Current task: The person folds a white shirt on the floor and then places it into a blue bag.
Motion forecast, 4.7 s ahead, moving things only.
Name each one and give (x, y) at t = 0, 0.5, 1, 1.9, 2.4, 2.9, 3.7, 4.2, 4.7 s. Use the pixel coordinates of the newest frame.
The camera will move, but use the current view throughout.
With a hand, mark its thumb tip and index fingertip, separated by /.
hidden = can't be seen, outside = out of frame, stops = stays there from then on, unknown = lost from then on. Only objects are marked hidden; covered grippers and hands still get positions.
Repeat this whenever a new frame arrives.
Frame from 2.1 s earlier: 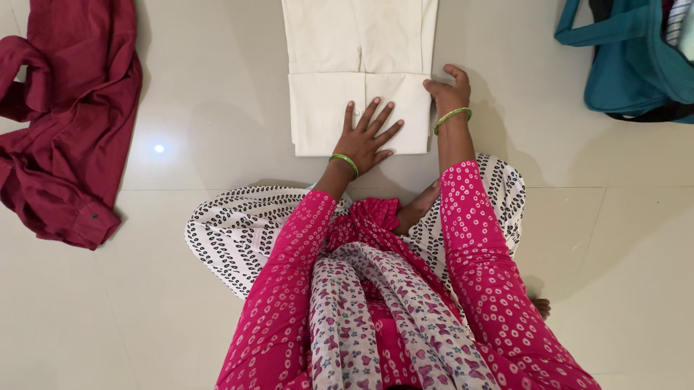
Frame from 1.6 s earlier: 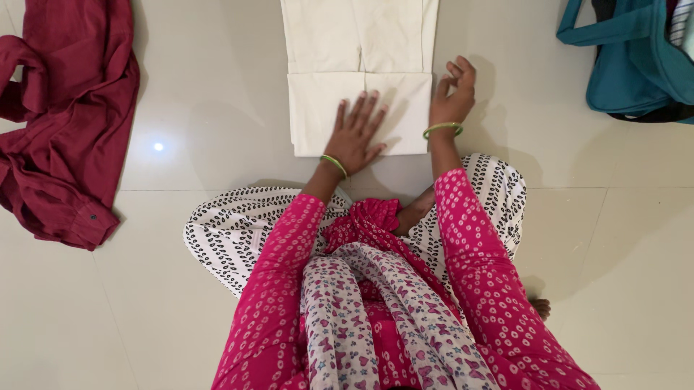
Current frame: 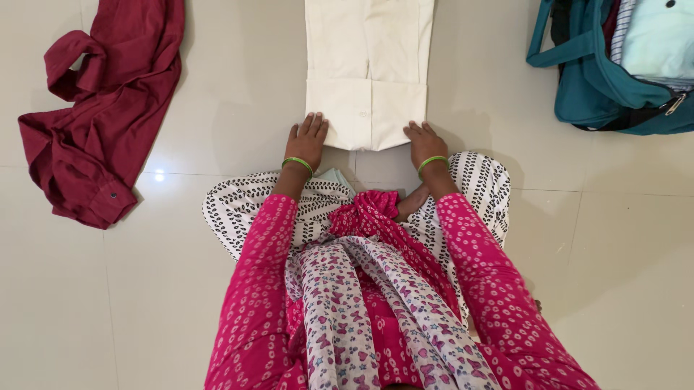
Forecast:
white collared shirt: (368, 71) (372, 104) (370, 116) (376, 103) (374, 105) (371, 108) (370, 112) (369, 108) (372, 100)
left hand: (316, 141)/(325, 119) (314, 139)/(315, 132) (318, 118)/(302, 105) (319, 102)/(305, 76) (316, 114)/(303, 86) (334, 126)/(323, 103) (305, 115)/(280, 88) (348, 149)/(333, 119) (344, 152)/(337, 121)
right hand: (417, 138)/(406, 127) (436, 142)/(431, 137) (416, 134)/(420, 128) (424, 132)/(433, 107) (422, 134)/(431, 105) (415, 122)/(422, 96) (414, 120)/(443, 98) (370, 161)/(388, 119) (394, 162)/(399, 124)

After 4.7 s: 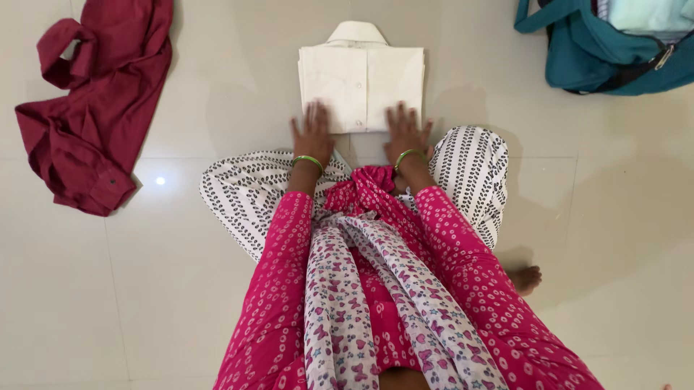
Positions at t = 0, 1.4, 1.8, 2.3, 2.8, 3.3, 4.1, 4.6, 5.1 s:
white collared shirt: (361, 82) (366, 82) (366, 91) (342, 61) (376, 84) (373, 86) (368, 85) (369, 79) (364, 87)
left hand: (334, 138)/(325, 105) (328, 121)/(316, 121) (337, 125)/(333, 116) (303, 120)/(302, 112) (316, 122)/(314, 113) (329, 129)/(308, 114) (319, 91)/(333, 92) (315, 99)/(318, 83) (316, 105)/(298, 103)
right hand: (386, 146)/(389, 106) (365, 157)/(359, 121) (362, 140)/(350, 105) (364, 80)/(370, 83) (413, 121)/(422, 119) (394, 140)/(400, 107) (390, 146)/(393, 113) stops

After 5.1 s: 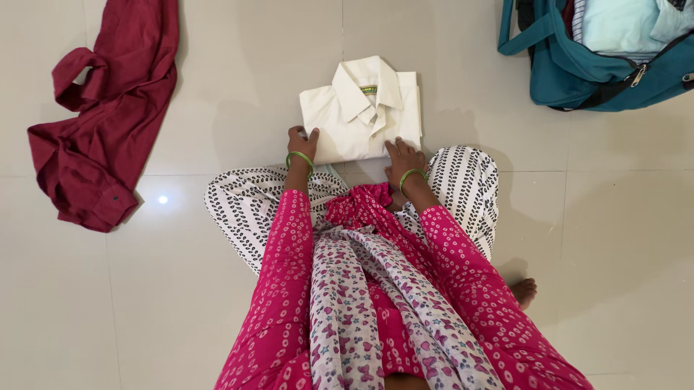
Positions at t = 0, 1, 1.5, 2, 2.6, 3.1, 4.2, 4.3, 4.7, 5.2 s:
left hand: (317, 130)/(300, 128) (305, 113)/(300, 116) (306, 123)/(298, 119) (361, 128)/(369, 115) (368, 108)/(365, 100) (376, 120)/(367, 104) (357, 146)/(359, 126) (356, 144)/(358, 124) (364, 164)/(366, 142) (373, 167)/(368, 138)
right hand: (387, 171)/(388, 142) (417, 127)/(422, 126) (415, 134)/(416, 118) (382, 145)/(380, 131) (380, 148)/(374, 125) (380, 155)/(371, 129) (375, 162)/(367, 124) (375, 163)/(368, 124) (373, 162)/(366, 121) (376, 160)/(371, 127)

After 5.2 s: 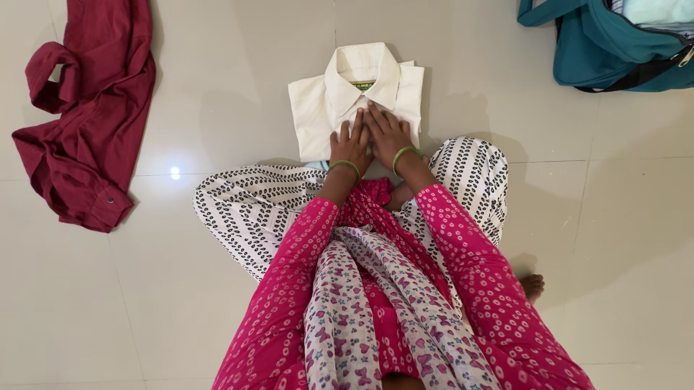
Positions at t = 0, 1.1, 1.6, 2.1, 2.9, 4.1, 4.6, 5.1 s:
right hand: (375, 147)/(368, 111) (408, 85)/(421, 66) (413, 80)/(421, 62) (412, 71)/(419, 52) (374, 123)/(382, 85) (302, 152)/(289, 115) (283, 130)/(271, 96) (296, 152)/(278, 122)

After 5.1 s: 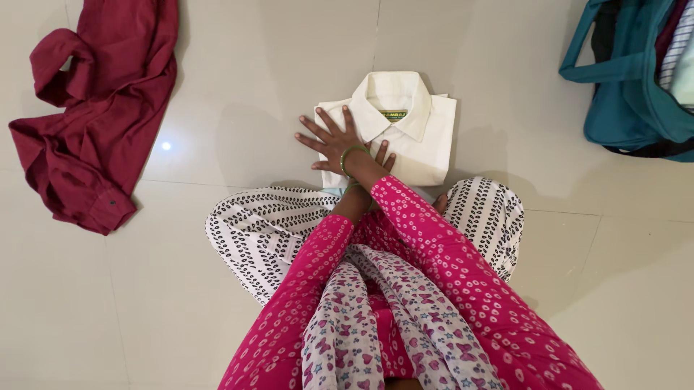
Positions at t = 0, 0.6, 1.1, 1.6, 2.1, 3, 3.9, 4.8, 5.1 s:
white collared shirt: (386, 133) (383, 124) (380, 120) (379, 122) (381, 128) (366, 130) (288, 144) (263, 151) (263, 155)
teal blue duffel bag: (644, 79) (644, 79) (644, 79) (644, 79) (644, 79) (644, 79) outside (483, 62) (403, 88)
left hand: (394, 191)/(392, 145) (395, 196)/(393, 144) (397, 190)/(390, 140) (337, 137)/(302, 120) (344, 137)/(329, 117) (351, 130)/(351, 140) (266, 152)/(269, 147) (241, 164)/(246, 155) (243, 177)/(244, 161)
right hand: (313, 168)/(297, 136) (384, 140)/(405, 111) (396, 143)/(422, 113) (427, 140)/(455, 123) (418, 141)/(428, 122) (453, 118)/(458, 98) (580, 76)/(596, 50) (415, 176)/(393, 170) (411, 211)/(390, 213)

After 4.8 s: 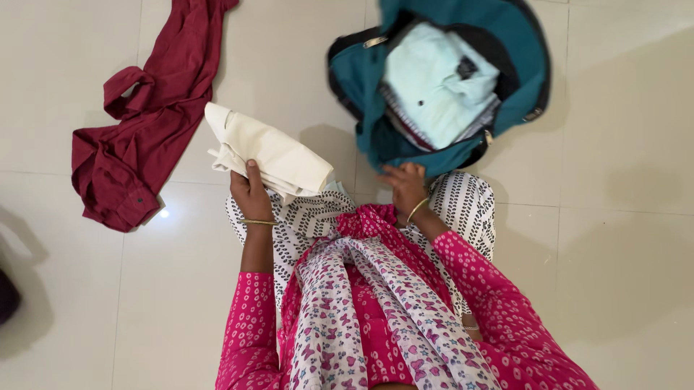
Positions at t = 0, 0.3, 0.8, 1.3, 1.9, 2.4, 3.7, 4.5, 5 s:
white collared shirt: (269, 153) (269, 144) (361, 111) (380, 129) (391, 103) (375, 109) (369, 116) stops
teal blue duffel bag: (439, 85) (380, 106) (361, 114) stops
left hand: (251, 161)/(255, 158) (252, 159)/(254, 150) (366, 154)/(352, 143) (330, 150)/(326, 133) (327, 144)/(334, 116) (318, 134)/(323, 109) (370, 137)/(350, 89) (376, 136)/(353, 97) (387, 163)/(380, 127)
right hand: (399, 184)/(379, 178) (396, 214)/(379, 216) (429, 152)/(412, 129) (418, 142)/(424, 126) (445, 121)/(454, 101) (426, 112)/(435, 92) (377, 125)/(388, 94) (380, 120)/(389, 91) (351, 106)/(350, 75)

